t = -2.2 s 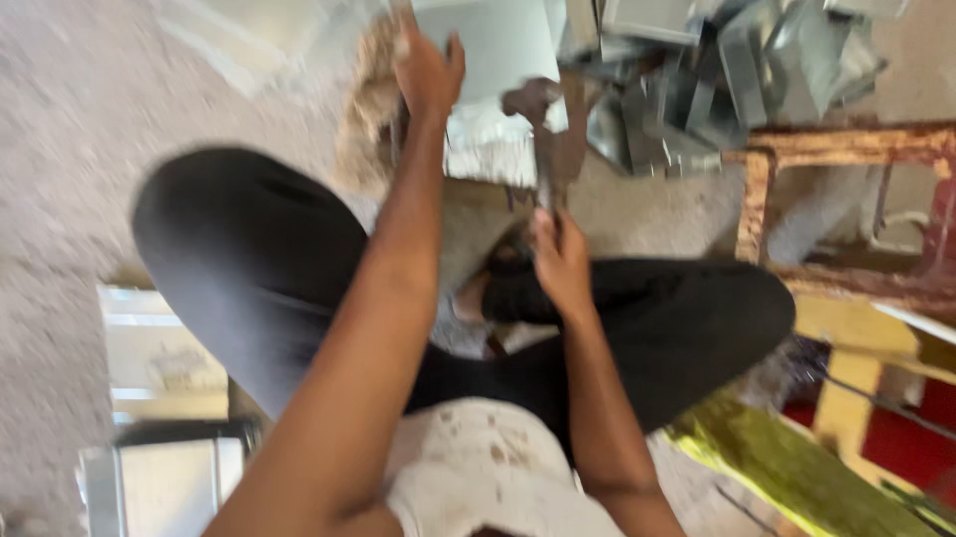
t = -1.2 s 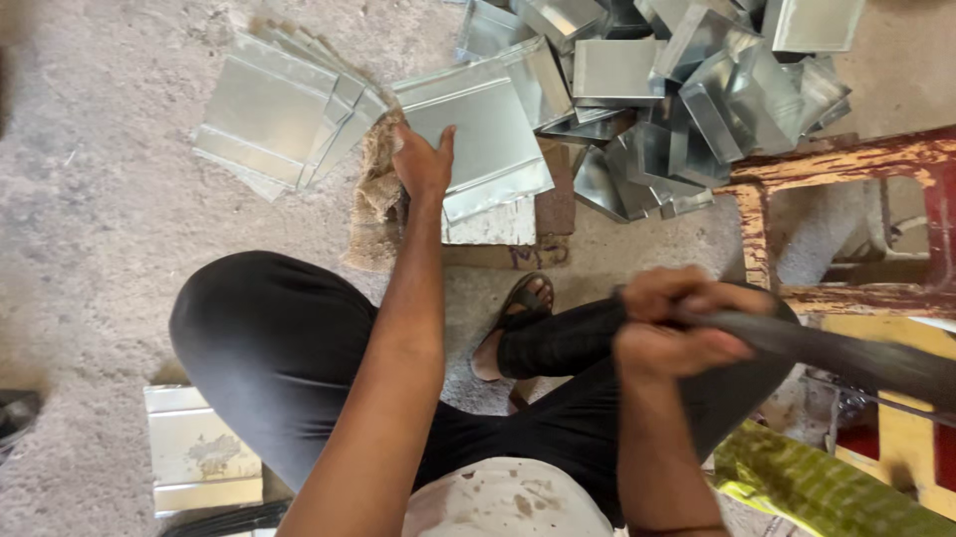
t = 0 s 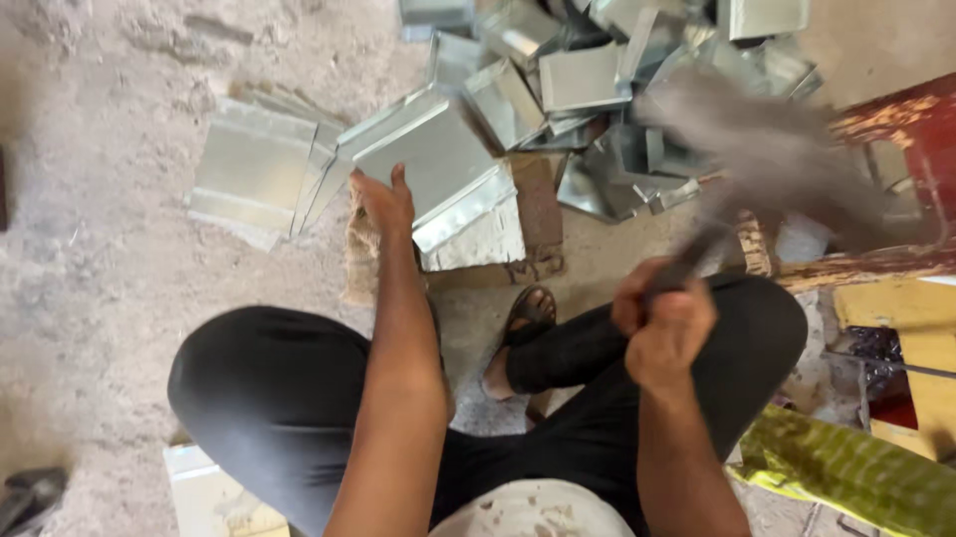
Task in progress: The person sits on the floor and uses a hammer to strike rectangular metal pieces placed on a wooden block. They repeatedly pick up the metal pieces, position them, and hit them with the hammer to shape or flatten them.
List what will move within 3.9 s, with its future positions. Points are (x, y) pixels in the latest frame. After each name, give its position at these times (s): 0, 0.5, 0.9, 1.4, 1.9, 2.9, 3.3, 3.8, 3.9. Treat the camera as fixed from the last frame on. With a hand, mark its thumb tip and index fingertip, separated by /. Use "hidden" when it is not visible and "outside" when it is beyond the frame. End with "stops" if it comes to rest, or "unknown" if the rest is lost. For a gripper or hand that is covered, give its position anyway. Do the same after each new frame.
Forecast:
metal hammer: (714, 227) (519, 199) (537, 229) (639, 209) (649, 193) (504, 223) (515, 221) stops
left hand: (397, 166)/(350, 167) (398, 158)/(356, 156) (398, 160)/(354, 159) (391, 163)/(352, 162) (392, 157)/(354, 154) (393, 166)/(355, 167) (417, 201)/(367, 196) (393, 171)/(363, 184) (391, 165)/(355, 181)
right hand: (683, 305)/(638, 285) (551, 260)/(539, 277) (527, 267)/(522, 265) (587, 245)/(562, 247) (613, 244)/(583, 243) (511, 253)/(515, 245) (516, 244)/(519, 242) (513, 249)/(519, 225) (510, 249)/(516, 227)

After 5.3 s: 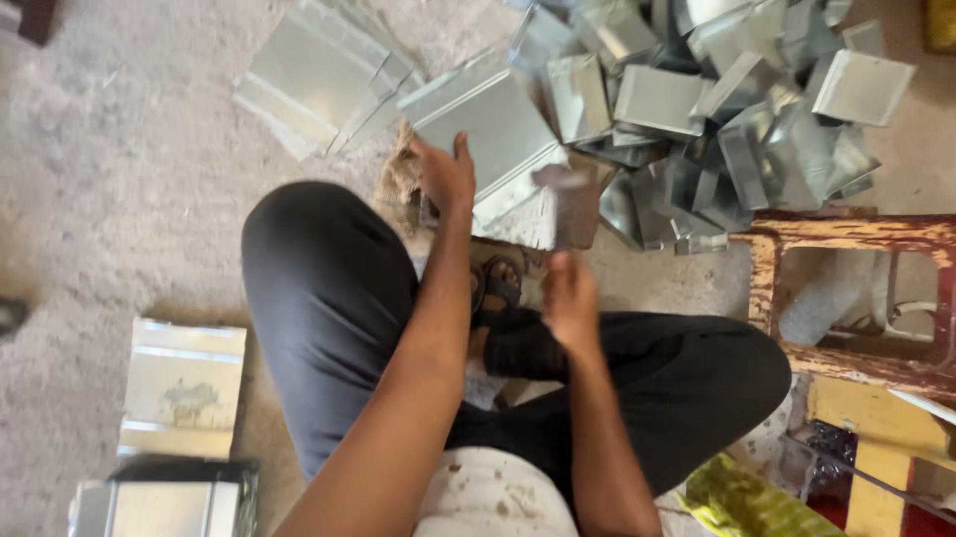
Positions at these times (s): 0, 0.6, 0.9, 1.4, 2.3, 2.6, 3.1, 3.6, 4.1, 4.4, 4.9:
metal hammer: (565, 231) (580, 222) (584, 215) (588, 213) (550, 253) (590, 260) (545, 241) (567, 247) (607, 270) (585, 273) (583, 247)
ridged rectangular metal sheet: (481, 134) (482, 144) (486, 142) (485, 145) (494, 147) (489, 147) (493, 134) (481, 136) (469, 218) (477, 224) (485, 210)
left hand: (460, 128)/(415, 128) (462, 140)/(412, 135) (463, 143)/(411, 143) (465, 136)/(411, 134) (468, 149)/(422, 147) (467, 148)/(419, 146) (467, 129)/(417, 124) (447, 139)/(409, 132) (495, 146)/(510, 107) (548, 174)/(541, 145) (534, 192)/(541, 170)
right hand: (563, 253)/(552, 273) (582, 249)/(569, 271) (576, 237)/(571, 242) (585, 231)/(572, 248) (548, 276)/(547, 277) (582, 296)/(562, 304) (545, 269)/(539, 278) (570, 262)/(556, 280) (599, 271)/(586, 285) (582, 274)/(568, 290) (574, 261)/(562, 274)

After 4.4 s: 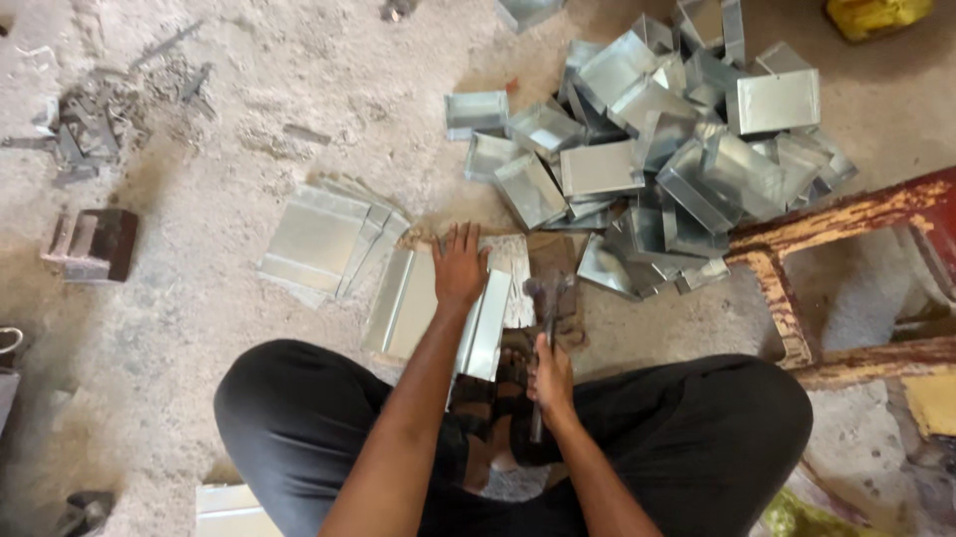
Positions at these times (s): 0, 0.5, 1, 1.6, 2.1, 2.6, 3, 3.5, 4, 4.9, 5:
metal hammer: (547, 331) (539, 306) (520, 307) (527, 317) (798, 408) (762, 331) (523, 294) (655, 311) (804, 369) (546, 276) (544, 276)
ridged rectangular metal sheet: (438, 310) (437, 296) (428, 257) (423, 257) (427, 251) (430, 252) (429, 251) (437, 255) stops
left hand: (490, 249)/(476, 226) (478, 269)/(478, 248) (465, 249)/(473, 231) (462, 240)/(456, 216) (461, 234)/(461, 211) (462, 239)/(466, 213) (461, 238)/(467, 211) (466, 246)/(472, 220) (466, 253)/(471, 227) (469, 252)/(478, 224) (466, 253)/(478, 224)
right hand: (542, 333)/(537, 352) (533, 322)/(528, 337) (516, 321)/(514, 330) (525, 337)/(528, 341) (648, 364)/(621, 336) (709, 367)/(664, 329) (528, 321)/(532, 332) (594, 325)/(576, 318) (779, 404)/(715, 337) (542, 297)/(543, 313) (546, 300)/(543, 309)

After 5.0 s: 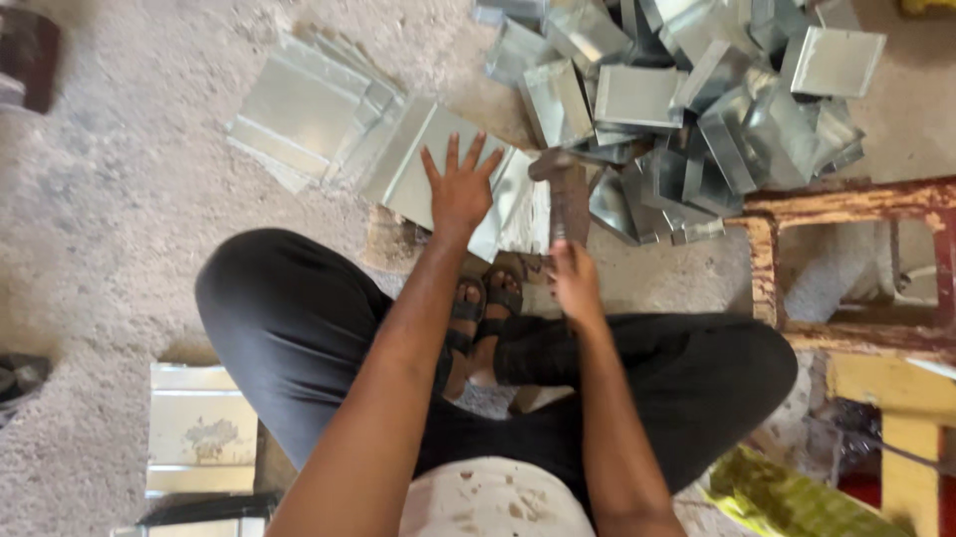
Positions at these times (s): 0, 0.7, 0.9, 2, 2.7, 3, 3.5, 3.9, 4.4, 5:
metal hammer: (563, 216) (585, 193) (759, 168) (613, 174) (664, 180) (551, 223) (582, 228) (723, 219) (681, 194) (694, 223)
right hand: (561, 243)/(554, 251) (591, 221)/(578, 232) (736, 215)/(687, 205) (608, 216)/(597, 230) (649, 234)/(625, 232) (559, 243)/(557, 252) (564, 263)/(572, 242) (681, 270)/(654, 254) (661, 259)/(638, 257) (655, 286)/(631, 281)

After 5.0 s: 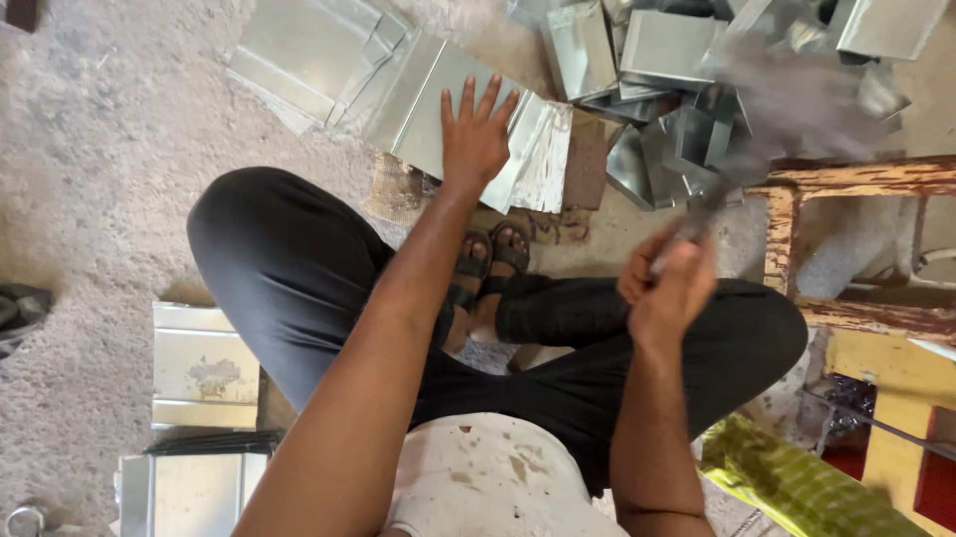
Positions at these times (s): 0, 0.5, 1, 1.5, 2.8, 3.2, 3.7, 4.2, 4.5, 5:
metal hammer: (724, 186) (593, 189) (550, 222) (633, 223) (552, 208) (541, 194) (533, 229) (543, 224) (547, 232) (550, 230)
left hand: (500, 129)/(514, 95) (498, 127)/(515, 92) (503, 125)/(515, 91) (506, 119)/(517, 85) (495, 109)/(507, 73) (494, 106)/(505, 74) (493, 115)/(497, 80) (497, 112)/(497, 79) (497, 114)/(490, 92) (469, 127)/(468, 97)
right hand: (677, 252)/(651, 247) (596, 239)/(581, 245) (562, 255)/(553, 258) (598, 258)/(581, 253) (559, 248)/(548, 252) (548, 228)/(537, 241) (539, 256)/(540, 253) (545, 250)/(534, 272) (528, 249)/(527, 257) (532, 249)/(550, 231)

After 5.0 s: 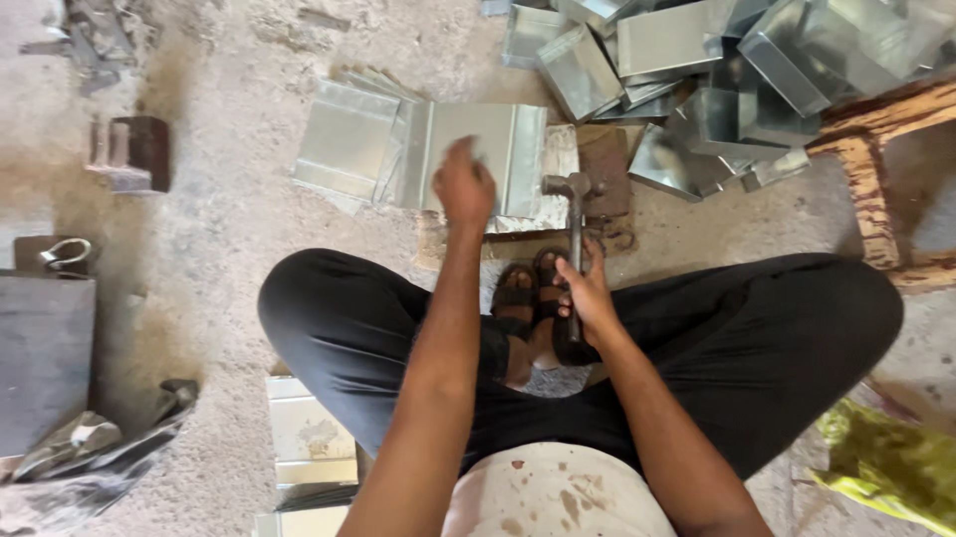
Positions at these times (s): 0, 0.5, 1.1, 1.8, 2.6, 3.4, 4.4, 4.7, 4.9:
metal hammer: (577, 239) (575, 239) (577, 241) (575, 238) (551, 227) (538, 229) (537, 234) (633, 206) (561, 221)
ridged rectangular metal sheet: (472, 158) (461, 154) (440, 170) (439, 152) (475, 150) (472, 138) stops
left hand: (480, 167)/(473, 142) (492, 156)/(458, 141) (451, 160)/(454, 152) (378, 177)/(383, 177) (439, 175)/(404, 178) (463, 155)/(417, 175) (456, 149)/(416, 163) stops
right hand: (559, 262)/(581, 240) (559, 262)/(577, 241) (563, 262)/(576, 241) (566, 262)/(561, 258) (553, 277)/(568, 234) (537, 280)/(556, 239) (548, 266)/(552, 287) (612, 264)/(595, 274) (565, 261)/(564, 274)

